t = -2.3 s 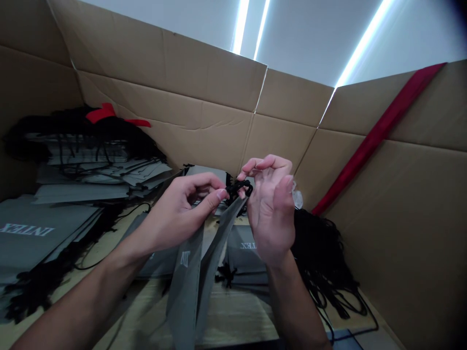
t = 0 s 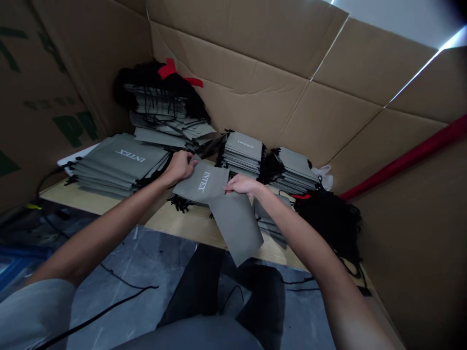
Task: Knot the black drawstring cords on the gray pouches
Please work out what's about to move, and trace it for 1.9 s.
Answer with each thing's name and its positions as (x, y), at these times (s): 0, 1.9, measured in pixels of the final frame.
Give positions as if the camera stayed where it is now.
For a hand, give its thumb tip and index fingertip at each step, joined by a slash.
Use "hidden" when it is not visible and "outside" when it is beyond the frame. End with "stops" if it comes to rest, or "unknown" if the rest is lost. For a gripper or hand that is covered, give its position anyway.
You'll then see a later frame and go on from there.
gray INTEX drawstring pouch: (237, 227) (293, 271)
left hand: (200, 162)/(195, 161) (237, 182)/(231, 172)
right hand: (221, 189)/(224, 191) (269, 225)/(271, 221)

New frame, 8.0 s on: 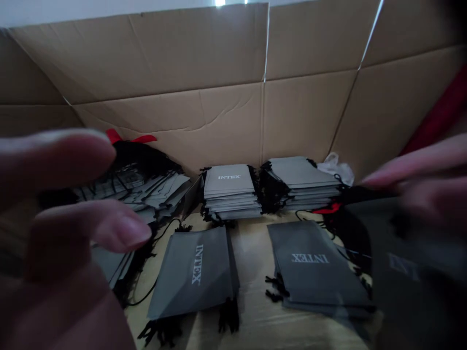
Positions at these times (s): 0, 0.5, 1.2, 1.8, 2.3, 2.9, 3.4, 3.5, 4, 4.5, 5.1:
gray INTEX drawstring pouch: hidden (293, 249) (307, 242) (301, 234) (283, 277) (263, 297) hidden hidden hidden hidden hidden

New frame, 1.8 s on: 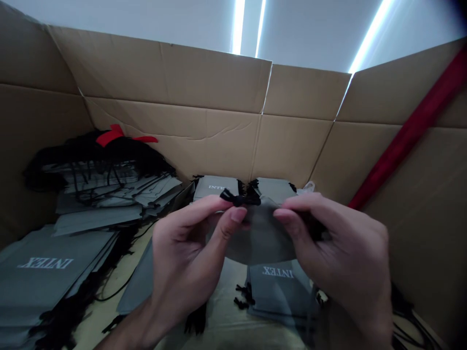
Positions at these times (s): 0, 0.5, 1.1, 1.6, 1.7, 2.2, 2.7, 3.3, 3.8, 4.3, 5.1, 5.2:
gray INTEX drawstring pouch: (314, 306) (316, 320) (312, 315) (307, 310) (310, 314) (312, 320) (320, 335) (324, 321) (297, 312) (284, 323) (265, 310) (260, 311)
gray INTEX drawstring pouch: (259, 236) (243, 262) (229, 273) hidden hidden hidden hidden (213, 340) (220, 336) (227, 332) (225, 328) (223, 328)
left hand: (243, 207)/(249, 208) (250, 215)/(251, 218) (258, 234)/(264, 251) (259, 247)/(266, 274) (262, 258)/(269, 286) (247, 240)/(256, 259) (261, 260)/(272, 285) (253, 228)/(244, 261) (258, 233)/(265, 248) (260, 222)/(245, 255) (261, 219)/(248, 251) (262, 221)/(248, 251)
right hand: (274, 209)/(280, 220) (256, 230)/(267, 218) (255, 229)/(265, 232) (260, 232)/(267, 242) (261, 241)/(270, 252) (247, 257)/(252, 235) (263, 251)/(273, 244) (268, 230)/(273, 213) (265, 214)/(267, 229) (313, 207)/(311, 208) (275, 213)/(307, 209) (274, 216)/(305, 209)

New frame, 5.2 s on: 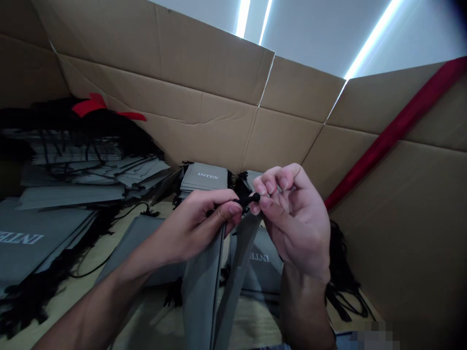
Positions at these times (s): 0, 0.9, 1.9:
gray INTEX drawstring pouch: (235, 277) (278, 299) (290, 301)
gray INTEX drawstring pouch: (201, 292) (186, 250) (226, 248)
left hand: (246, 205)/(230, 232) (98, 123)/(136, 203) (246, 211)/(249, 202)
right hand: (256, 200)/(285, 196) (222, 223)/(229, 184) (232, 219)/(242, 207)

